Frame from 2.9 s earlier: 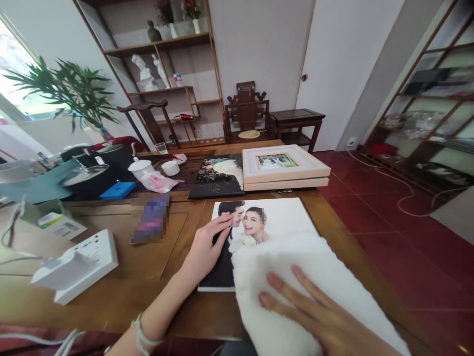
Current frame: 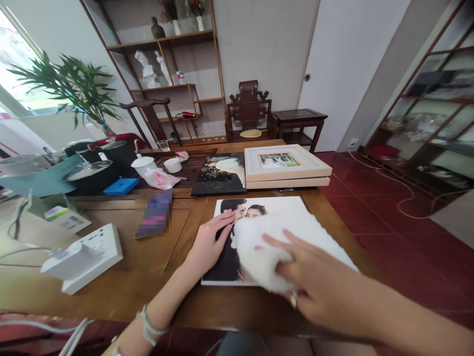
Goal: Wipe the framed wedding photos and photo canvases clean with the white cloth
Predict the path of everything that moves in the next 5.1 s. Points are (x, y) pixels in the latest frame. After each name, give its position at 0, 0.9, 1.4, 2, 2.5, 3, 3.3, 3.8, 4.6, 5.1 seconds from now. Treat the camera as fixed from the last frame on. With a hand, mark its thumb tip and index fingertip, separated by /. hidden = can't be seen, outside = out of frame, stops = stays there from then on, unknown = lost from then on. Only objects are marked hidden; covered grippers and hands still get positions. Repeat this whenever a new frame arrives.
white fluffy cloth: (289, 249) (289, 258) (255, 199) (301, 203) (289, 258) (297, 209) (307, 270) (288, 200) (292, 201) (290, 258)
right hand: (287, 287)/(269, 282) (296, 306)/(273, 297) (230, 200)/(239, 207) (290, 216)/(286, 217) (285, 310)/(268, 298) (287, 236)/(281, 237) (307, 330)/(281, 314) (272, 212)/(269, 211) (276, 215)/(272, 215) (280, 312)/(269, 299)

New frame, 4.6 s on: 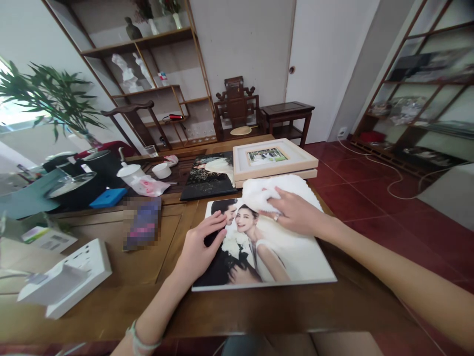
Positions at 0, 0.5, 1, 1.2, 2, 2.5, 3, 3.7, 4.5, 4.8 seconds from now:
white fluffy cloth: (280, 198) (279, 256) (274, 204) (282, 261) (281, 258) (284, 206) (273, 244) (238, 199) (280, 265) (280, 206)
left hand: (226, 231)/(231, 222) (226, 231)/(231, 223) (227, 230)/(231, 221) (226, 229)/(232, 221) (226, 229)/(232, 222) (219, 224)/(224, 213) (223, 228)/(227, 222) (227, 232)/(228, 226) stops
right hand: (265, 213)/(262, 214) (271, 313)/(261, 300) (257, 232)/(256, 231) (271, 312)/(263, 301) (273, 306)/(263, 299) (259, 226)/(253, 220) (269, 284)/(266, 282) (219, 209)/(223, 214) (291, 323)/(265, 309) (274, 226)/(287, 230)

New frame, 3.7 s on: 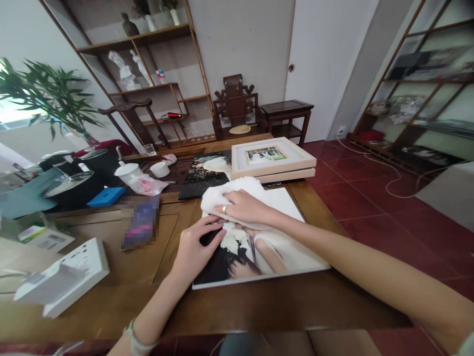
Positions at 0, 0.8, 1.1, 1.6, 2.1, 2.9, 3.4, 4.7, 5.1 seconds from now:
white fluffy cloth: (236, 198) (276, 264) (278, 206) (293, 271) (274, 201) (271, 236) (284, 218) (279, 213) (287, 232)
left hand: (224, 231)/(226, 226) (224, 231)/(226, 227) (224, 231)/(226, 227) (224, 231)/(227, 227) (225, 231)/(227, 227) (224, 230)/(228, 217) (225, 232)/(228, 212) (218, 227)/(222, 211) (218, 226)/(221, 211)
right hand: (217, 209)/(221, 213) (286, 322)/(261, 307) (271, 226)/(284, 229) (297, 319)/(269, 318) (264, 225)/(263, 225) (279, 275)/(266, 271) (278, 257)/(269, 256) (274, 244)/(266, 239) (279, 276)/(273, 273)

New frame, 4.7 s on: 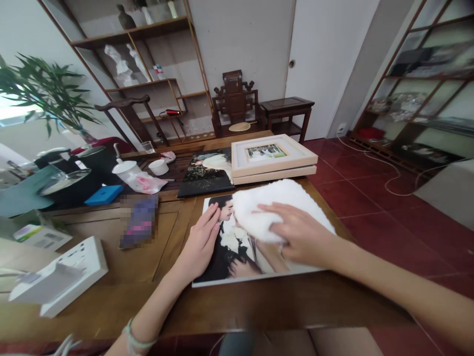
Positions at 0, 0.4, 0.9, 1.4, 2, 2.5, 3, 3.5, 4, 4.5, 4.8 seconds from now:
white fluffy cloth: (280, 211) (288, 229) (284, 198) (278, 275) (280, 242) (277, 202) (292, 252) (263, 201) (276, 248) (258, 200) (251, 213)
right hand: (275, 242)/(266, 237) (280, 274)/(274, 271) (275, 223)/(268, 221) (276, 329)/(249, 311) (270, 292)/(259, 289) (269, 229)/(262, 231) (282, 298)/(273, 299) (248, 226)/(246, 227) (257, 298)/(256, 292) (242, 225)/(236, 222) (237, 247)/(229, 241)

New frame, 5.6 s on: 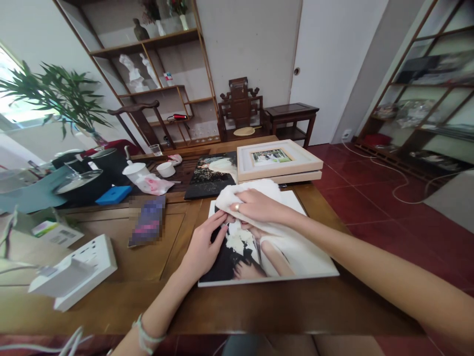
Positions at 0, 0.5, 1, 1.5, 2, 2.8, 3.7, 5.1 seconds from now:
white fluffy cloth: (249, 198) (282, 199) (311, 282) (276, 196) (309, 281) (293, 287) (289, 279) (266, 198)
right hand: (232, 207)/(233, 215) (264, 206)/(266, 212) (294, 322)/(273, 319) (266, 214)/(267, 219) (302, 321)/(283, 328) (276, 329)/(265, 325) (266, 340)/(269, 330) (247, 222)/(247, 221)

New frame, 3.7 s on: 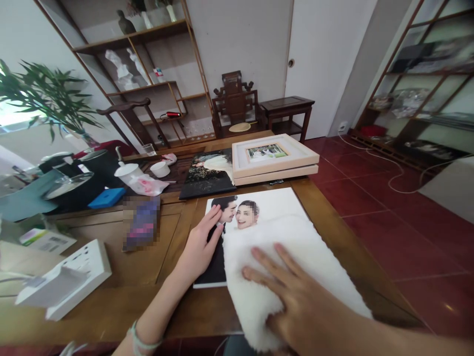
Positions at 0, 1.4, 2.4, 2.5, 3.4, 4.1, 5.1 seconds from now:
white fluffy cloth: (287, 277) (262, 196) (262, 213) (252, 238) (234, 197) (296, 206) (291, 240)
left hand: (223, 226)/(226, 212) (221, 224)/(225, 211) (217, 222)/(220, 209) (213, 220)/(217, 206) (224, 227)/(228, 218) (225, 227)/(228, 216) (221, 225)/(225, 213)
right hand: (265, 341)/(268, 330) (244, 221)/(244, 220) (245, 246)/(237, 239) (241, 276)/(232, 267) (213, 206)/(219, 211) (286, 233)/(281, 235) (282, 283)/(274, 283)

